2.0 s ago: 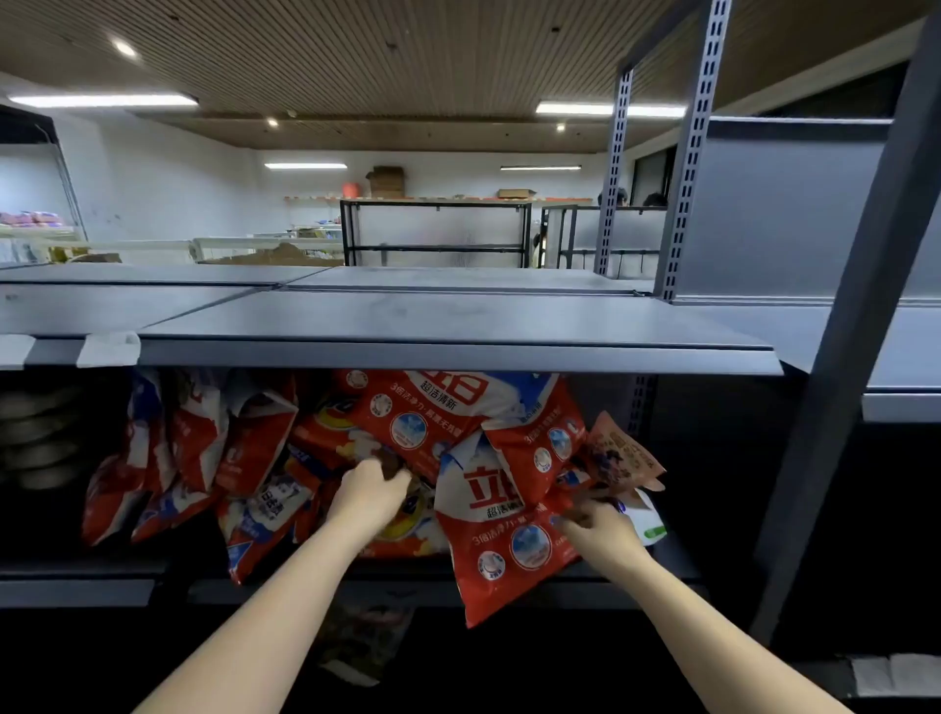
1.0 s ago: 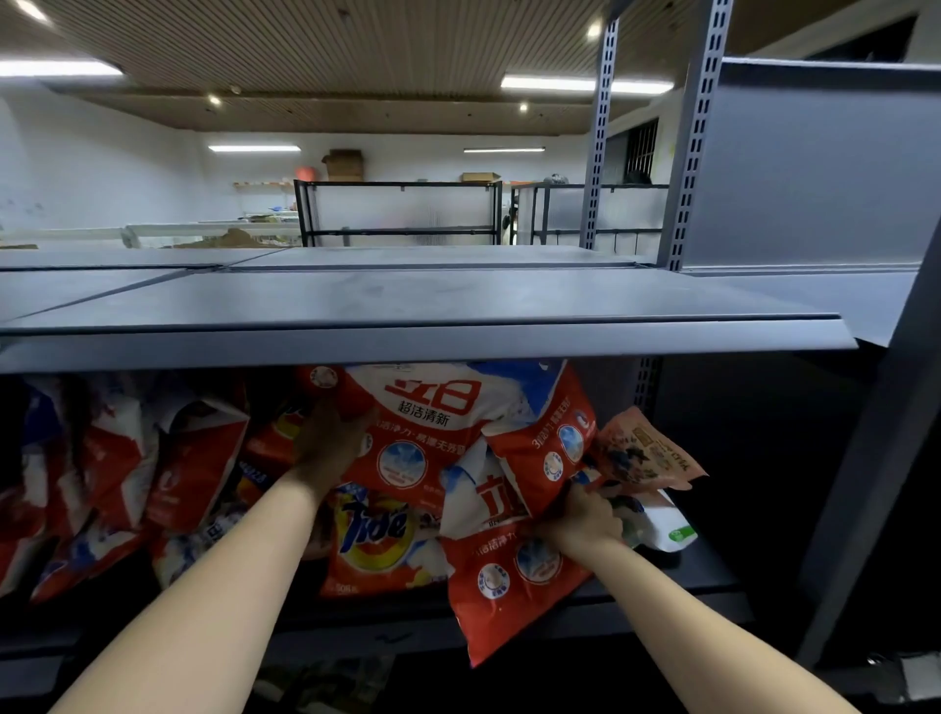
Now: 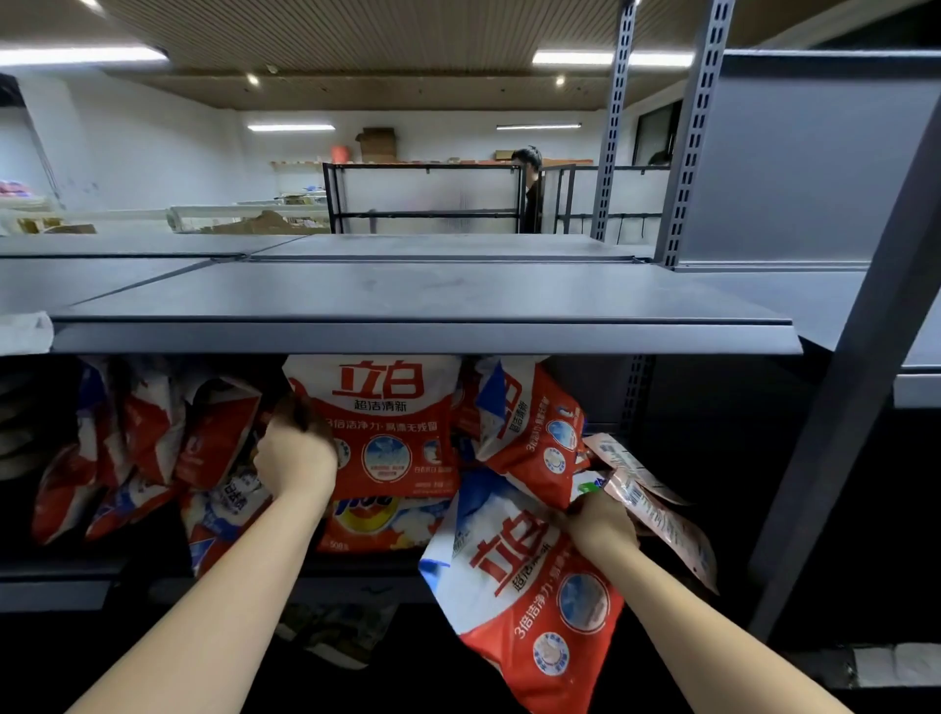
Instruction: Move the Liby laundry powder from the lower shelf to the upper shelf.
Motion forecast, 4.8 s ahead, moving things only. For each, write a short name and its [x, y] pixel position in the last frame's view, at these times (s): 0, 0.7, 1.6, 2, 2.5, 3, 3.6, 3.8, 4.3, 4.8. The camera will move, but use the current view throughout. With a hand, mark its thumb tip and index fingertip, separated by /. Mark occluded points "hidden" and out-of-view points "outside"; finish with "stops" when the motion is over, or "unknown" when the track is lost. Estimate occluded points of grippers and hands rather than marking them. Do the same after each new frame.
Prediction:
Liby laundry powder bag: [526, 586] [501, 585] [598, 559] [844, 626] outside outside outside outside outside outside
Liby laundry powder bag: [376, 417] [362, 440] [357, 478] [455, 548] [859, 572] outside outside outside outside outside
left hand: [298, 395]/[292, 396] [283, 437]/[288, 438] [254, 470]/[278, 504] [343, 515]/[369, 552] [667, 494]/[687, 532] outside outside outside outside outside
right hand: [533, 506]/[565, 531] [546, 484]/[553, 508] [711, 521]/[691, 554] outside outside unknown

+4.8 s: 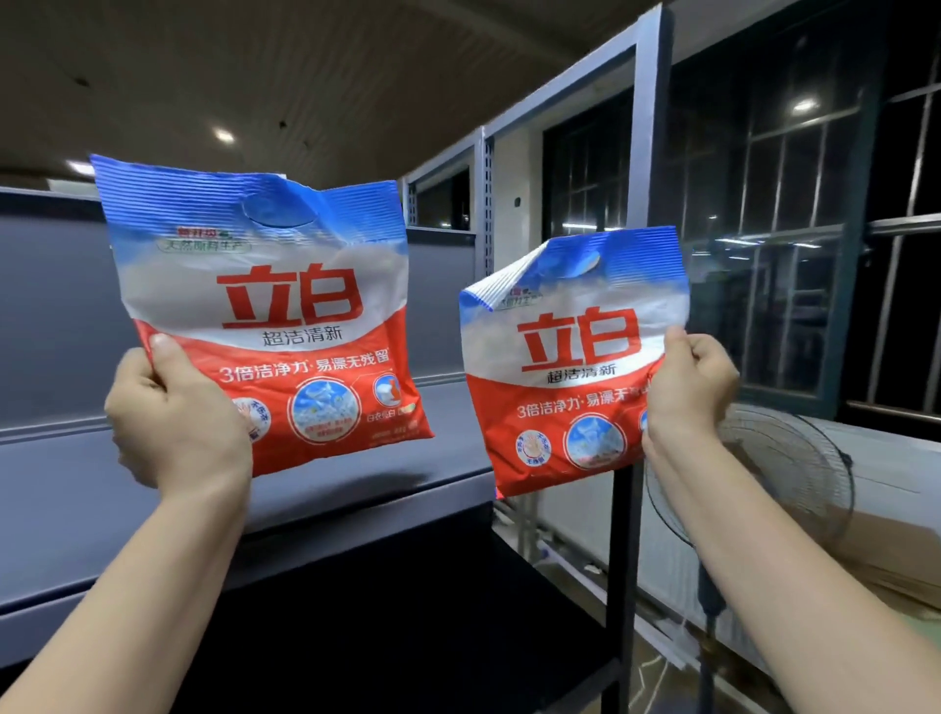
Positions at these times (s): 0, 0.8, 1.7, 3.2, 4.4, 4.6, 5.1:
Liby laundry powder bag: [576, 361] [458, 392] [461, 394] hidden hidden hidden hidden
Liby laundry powder bag: [272, 317] [335, 314] [381, 370] [293, 388] stops
left hand: [151, 338]/[176, 389] [261, 305]/[281, 339] [394, 385]/[376, 375] unknown
right hand: [682, 322]/[665, 356] [470, 380]/[489, 374] [484, 399]/[481, 380] unknown

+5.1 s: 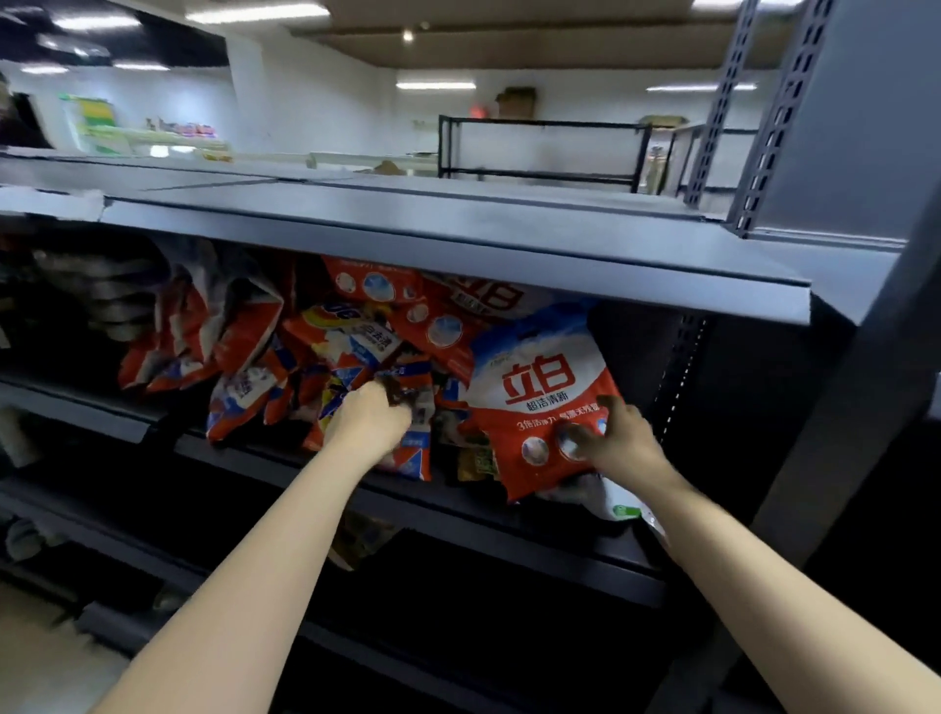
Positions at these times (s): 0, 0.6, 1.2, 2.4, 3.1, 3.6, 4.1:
Liby laundry powder bag: [543, 397] [553, 410] [566, 425] [612, 433] [572, 455] [617, 489] outside
Liby laundry powder bag: [463, 317] [463, 317] [487, 336] [500, 359] [471, 358] [483, 369] [619, 515]
left hand: [397, 406]/[389, 410] [432, 313]/[418, 315] [455, 339]/[436, 339] [460, 332]/[462, 329] [431, 354]/[443, 350] [431, 335]/[448, 347] [507, 421]/[519, 476]
right hand: [562, 426]/[596, 399] [544, 417]/[613, 392] [605, 399]/[602, 411] [668, 436]/[652, 445] [615, 466]/[607, 483] [689, 531]/[676, 545] unknown

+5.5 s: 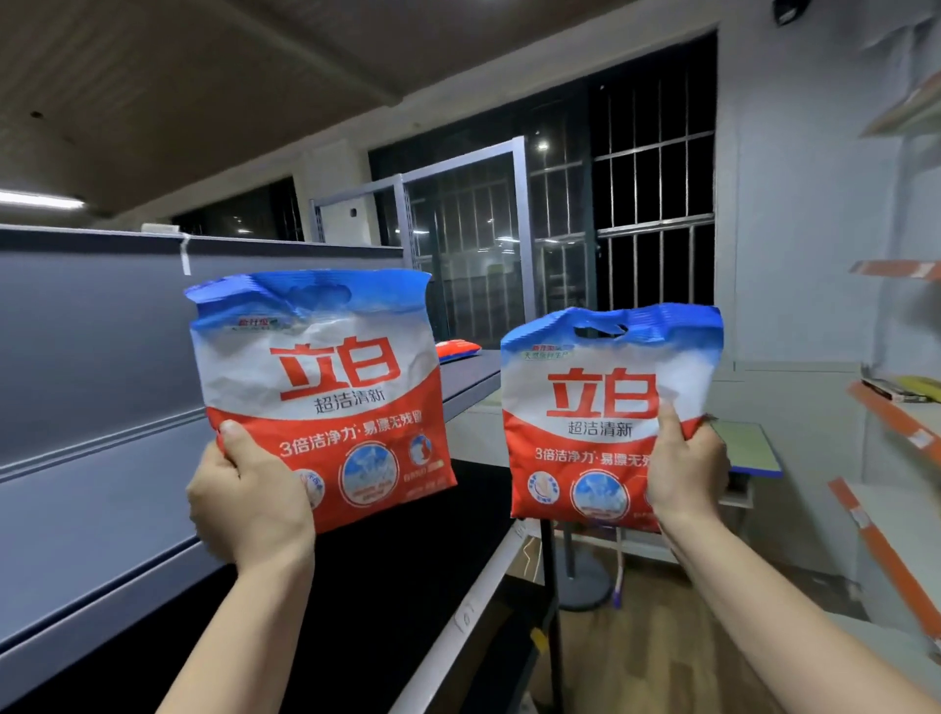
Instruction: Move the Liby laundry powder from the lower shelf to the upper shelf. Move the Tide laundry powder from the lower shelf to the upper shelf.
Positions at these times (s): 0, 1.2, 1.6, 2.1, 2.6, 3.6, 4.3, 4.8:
Liby laundry powder bag: [606, 415] [508, 297] [440, 283] [397, 327] stops
Liby laundry powder bag: [326, 395] [322, 327] [325, 366] [323, 370] stops
left hand: [217, 425]/[262, 449] [329, 319]/[301, 333] [391, 369]/[355, 357] [389, 362]/[354, 364] [395, 352]/[380, 356] [346, 464]/[335, 485] outside unknown
right hand: [669, 392]/[651, 426] [537, 287]/[532, 296] [476, 277]/[467, 283] [426, 338]/[422, 317] [455, 340]/[445, 326] [438, 422]/[419, 415] outside unknown

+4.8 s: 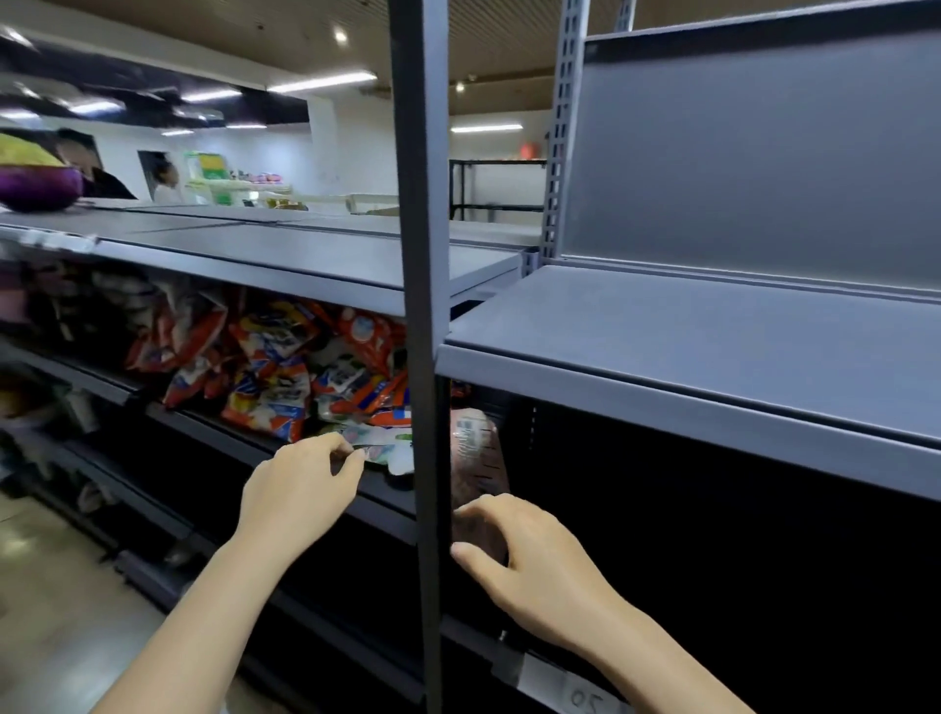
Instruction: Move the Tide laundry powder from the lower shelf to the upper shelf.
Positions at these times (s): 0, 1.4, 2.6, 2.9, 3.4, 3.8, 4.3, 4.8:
orange Tide laundry powder bag: [269, 400] [269, 400] [271, 400] [266, 417] [241, 419] [235, 424] [289, 530] hidden
orange Tide laundry powder bag: [272, 333] [272, 333] [289, 340] [300, 354] [283, 344] [287, 374] [368, 419] [655, 365]
left hand: [364, 437]/[356, 449] [258, 344]/[256, 337] [252, 317]/[269, 324] [258, 330]/[270, 321] [212, 310]/[225, 304] [208, 321]/[212, 338] [217, 333]/[232, 360] [396, 242]/[422, 288]
right hand: [449, 535]/[447, 502] [289, 398]/[305, 396] [252, 394]/[311, 398] [277, 412]/[289, 414] [244, 421]/[253, 419] [227, 438]/[231, 445] [260, 582]/[284, 636] unknown

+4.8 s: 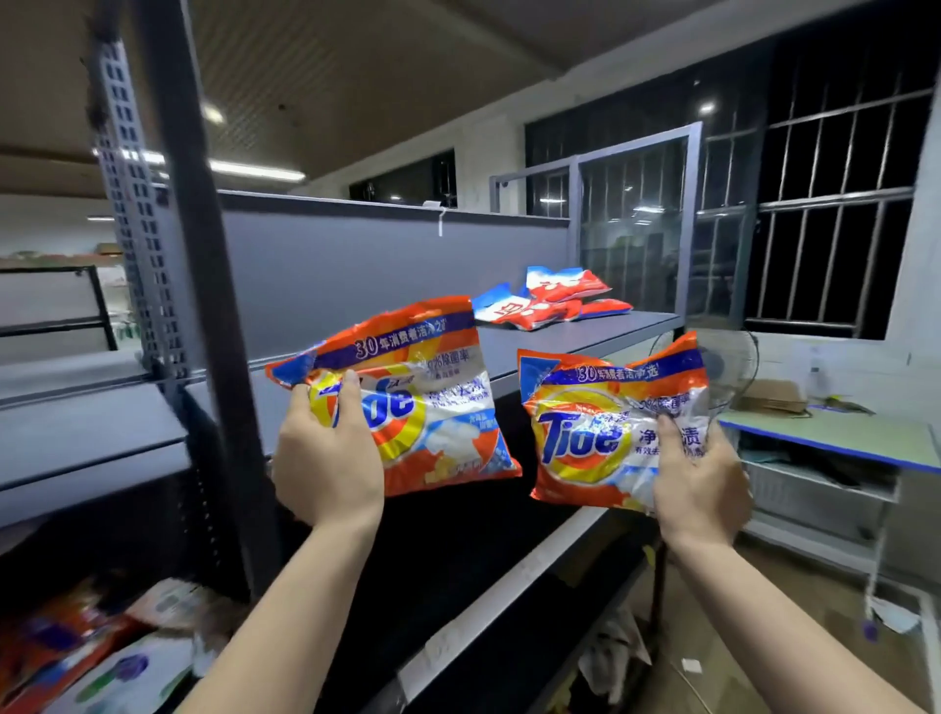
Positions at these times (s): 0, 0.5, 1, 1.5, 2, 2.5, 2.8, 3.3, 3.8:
orange Tide laundry powder bag: [612, 427] [601, 307] [516, 297] [491, 320] [489, 324] [490, 324] [491, 326] [491, 326] hidden
orange Tide laundry powder bag: [400, 400] [410, 312] [385, 330] [390, 311] [394, 326] [412, 320] stops
left hand: [336, 370]/[335, 397] [407, 277]/[400, 299] [428, 281]/[421, 307] [447, 270]/[438, 286] [471, 310]/[435, 295] [466, 309]/[451, 309] [466, 313]/[446, 314] [414, 378]/[383, 375] [170, 632]/[132, 643]
right hand: [668, 411]/[675, 431] [642, 294]/[644, 314] [544, 282]/[543, 287] [506, 328]/[491, 316] [523, 327]/[507, 316] [522, 322]/[508, 310] [517, 327]/[505, 313] [474, 391]/[455, 375] [304, 603]/[275, 581]

